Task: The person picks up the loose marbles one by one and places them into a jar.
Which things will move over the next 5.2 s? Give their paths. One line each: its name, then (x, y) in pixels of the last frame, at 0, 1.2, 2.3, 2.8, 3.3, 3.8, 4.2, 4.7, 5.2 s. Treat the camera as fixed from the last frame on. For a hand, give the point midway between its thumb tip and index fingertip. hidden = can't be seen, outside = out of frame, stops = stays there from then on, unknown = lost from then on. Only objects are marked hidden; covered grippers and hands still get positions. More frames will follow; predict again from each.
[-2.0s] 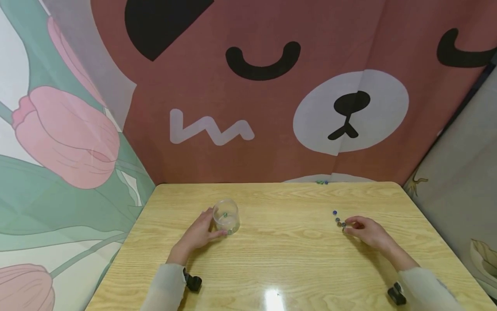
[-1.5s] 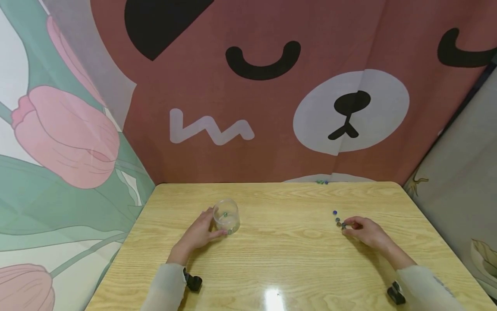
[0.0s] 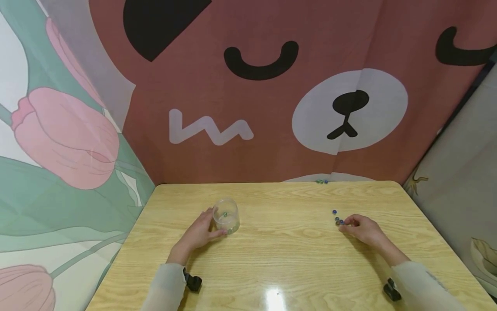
yellowish glass marble: (342, 225) (340, 218) (318, 213) (307, 211) (295, 208) (284, 206) (275, 204) (266, 203) (255, 201)
right hand: (346, 226) (342, 220) (320, 214) (309, 213) (296, 210) (285, 207) (276, 206) (267, 204) (257, 203)

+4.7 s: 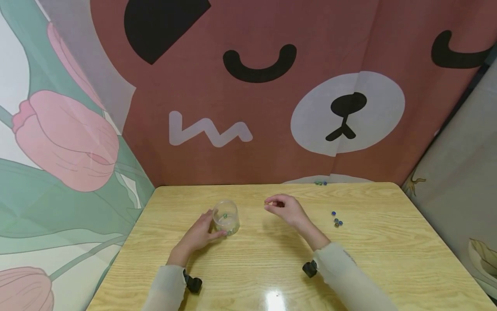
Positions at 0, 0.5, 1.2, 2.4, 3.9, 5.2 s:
yellowish glass marble: (266, 204) (255, 203) (242, 203) (228, 210) hidden hidden
right hand: (266, 206) (256, 204) (243, 205) (228, 212) (240, 206) (287, 202)

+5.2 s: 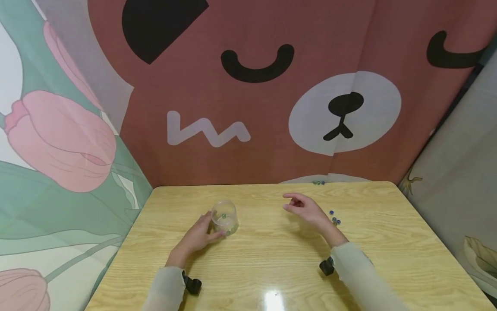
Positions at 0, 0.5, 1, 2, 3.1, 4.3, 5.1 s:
right hand: (285, 201) (304, 203) (325, 206) (341, 220) (338, 221) (341, 222) (340, 215)

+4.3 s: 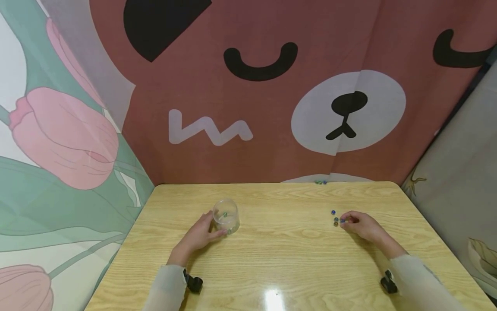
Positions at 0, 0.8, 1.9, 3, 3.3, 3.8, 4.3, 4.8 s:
blue glass marble: (342, 220) (343, 214) (323, 207) (289, 207) (275, 208) (260, 208) (245, 208) (239, 207)
right hand: (343, 223) (343, 215) (323, 209) (290, 209) (276, 211) (261, 210) (245, 210) (239, 209)

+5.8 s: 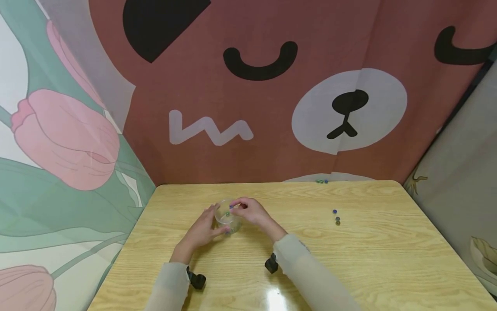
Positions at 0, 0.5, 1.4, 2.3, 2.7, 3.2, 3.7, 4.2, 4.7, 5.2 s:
right hand: (231, 209) (231, 211) (231, 210) (260, 203) (276, 206) (306, 206) (331, 209) (342, 214) (344, 217) (342, 218)

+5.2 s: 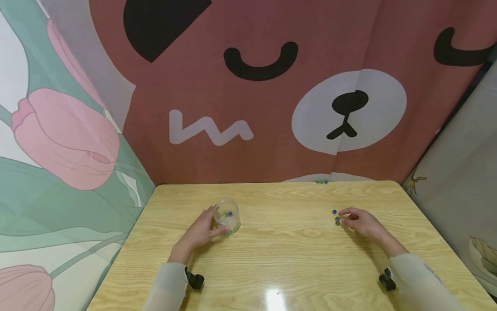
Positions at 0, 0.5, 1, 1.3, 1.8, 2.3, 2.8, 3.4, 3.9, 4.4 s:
teal glass marble: (337, 219) (337, 219) (337, 219) (338, 220) (338, 219) (339, 219) (339, 219) (338, 219) (328, 217) (318, 215)
brown glass marble: (338, 223) (338, 223) (337, 224) (336, 225) (334, 222) (332, 219) (332, 214) (331, 212) (331, 208) (333, 204)
dark blue glass marble: (334, 212) (334, 212) (334, 212) (334, 212) (334, 212) (334, 212) (335, 211) (336, 208) (336, 203) (335, 196)
right hand: (342, 218) (341, 218) (341, 219) (341, 220) (339, 220) (340, 220) (340, 220) (339, 219) (330, 219) (320, 216)

